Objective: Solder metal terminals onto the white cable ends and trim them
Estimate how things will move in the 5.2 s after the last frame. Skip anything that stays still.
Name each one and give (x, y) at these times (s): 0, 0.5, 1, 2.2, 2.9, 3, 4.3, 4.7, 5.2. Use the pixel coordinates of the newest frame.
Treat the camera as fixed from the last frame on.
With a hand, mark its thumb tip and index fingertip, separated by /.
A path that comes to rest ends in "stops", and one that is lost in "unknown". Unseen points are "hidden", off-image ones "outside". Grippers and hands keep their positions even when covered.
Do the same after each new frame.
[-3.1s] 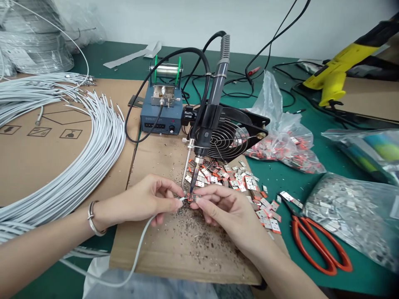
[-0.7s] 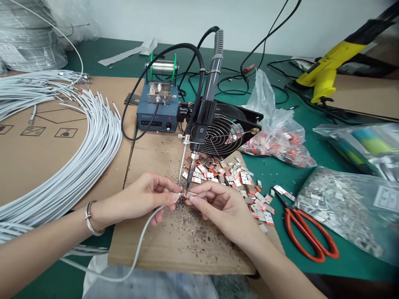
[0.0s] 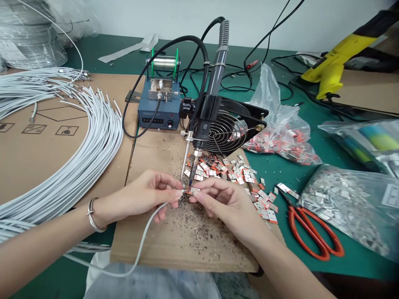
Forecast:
left hand: (185, 193)/(182, 193) (187, 195)/(183, 194) (187, 196)/(183, 193) (186, 200)/(180, 196) (183, 198)/(179, 195) (183, 199)/(178, 196) (180, 196)/(174, 200) stops

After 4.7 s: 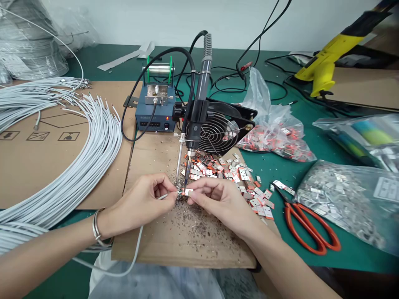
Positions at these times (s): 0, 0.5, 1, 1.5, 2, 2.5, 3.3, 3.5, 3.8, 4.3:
white cable: (138, 243) (139, 242) (139, 243) (139, 243) (138, 243) (139, 243) outside (185, 261) (188, 276) outside
metal terminal with orange insert: (188, 192) (188, 193) (187, 192) (188, 194) (187, 195) (187, 195) (201, 256) (200, 255) (203, 263) (208, 294)
left hand: (177, 194)/(172, 198) (178, 195)/(173, 199) (176, 195)/(173, 197) (177, 196)/(173, 199) (178, 196)/(175, 199) (178, 196)/(174, 199) (190, 269)/(190, 271) (191, 277)/(187, 271) (193, 295)/(188, 284) outside
right hand: (187, 195)/(185, 191) (188, 195)/(187, 191) (188, 196)/(187, 191) (188, 196)/(186, 193) (189, 196)/(186, 192) (188, 197)/(186, 193) (204, 255)/(195, 246) (205, 257)/(197, 244) (200, 280)/(196, 276) outside/(195, 298)

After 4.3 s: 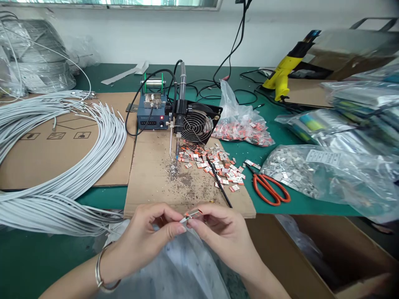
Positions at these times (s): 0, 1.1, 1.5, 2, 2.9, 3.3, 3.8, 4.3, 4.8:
white cable: (183, 221) (184, 222) (184, 225) (180, 228) (184, 237) (185, 248) (179, 262) (173, 203) (143, 203)
metal terminal with orange insert: (194, 214) (193, 213) (192, 215) (192, 226) (190, 233) (190, 240) (187, 259) (184, 201) (181, 164)
left hand: (186, 226)/(185, 228) (186, 226)/(185, 232) (184, 229)/(181, 236) (167, 229)/(174, 232) (186, 243)/(187, 250) (192, 256)/(186, 257) (184, 270)/(179, 266) (171, 205)/(171, 209) (173, 167)/(173, 170)
right hand: (187, 218)/(186, 220) (188, 221)/(186, 227) (187, 223)/(184, 224) (190, 226)/(186, 229) (186, 234)/(187, 233) (184, 231)/(197, 241) (184, 242)/(198, 263) (181, 203)/(184, 200) (180, 166)/(180, 165)

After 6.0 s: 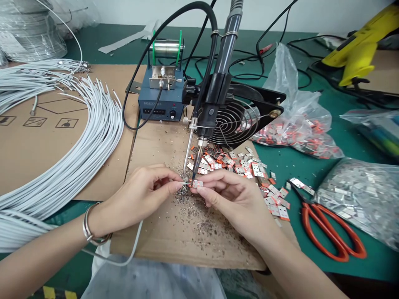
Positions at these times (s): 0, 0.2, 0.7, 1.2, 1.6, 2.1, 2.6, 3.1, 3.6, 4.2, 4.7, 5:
white cable: (138, 237) (138, 236) (131, 241) (192, 258) (183, 292) outside hidden hidden outside outside outside outside
metal terminal with orange insert: (197, 184) (198, 184) (192, 193) (210, 255) (201, 279) outside outside outside outside outside outside outside
left hand: (182, 185)/(184, 187) (182, 183)/(185, 187) (179, 192)/(186, 200) (194, 267)/(195, 263) outside/(182, 298) outside unknown
right hand: (196, 188)/(196, 183) (196, 188)/(198, 183) (194, 194)/(192, 190) (214, 253)/(217, 243) outside outside outside outside outside outside outside outside

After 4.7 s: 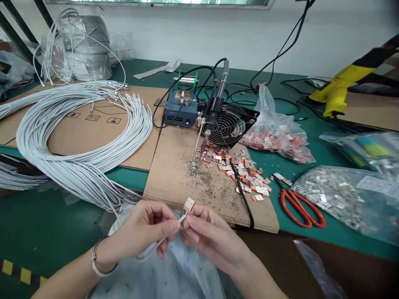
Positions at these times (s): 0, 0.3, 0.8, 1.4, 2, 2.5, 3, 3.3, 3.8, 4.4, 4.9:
white cable: (156, 246) (152, 248) (158, 247) (188, 223) (161, 242) (150, 242) (187, 208) (192, 210) (195, 200) stops
metal terminal with orange insert: (189, 205) (193, 208) (198, 207) (199, 212) (197, 207) (198, 220) (199, 198) (206, 206) (203, 189) (205, 199) (206, 191)
left hand: (182, 221)/(175, 232) (181, 220)/(178, 230) (189, 221)/(181, 231) (189, 226)/(182, 233) (190, 220)/(178, 228) (187, 225)/(180, 231) (187, 210)/(188, 214) (181, 208)/(190, 209) (198, 201)/(190, 209) (192, 199)/(187, 208) (191, 203)/(190, 207)
right hand: (188, 217)/(188, 230) (191, 220)/(189, 229) (196, 220)/(192, 227) (196, 220)/(196, 230) (201, 222)/(198, 216) (197, 215)/(195, 215) (197, 205)/(195, 214) (201, 206)/(199, 213) (204, 201)/(201, 201) (206, 195)/(205, 197) (206, 198)/(205, 197)

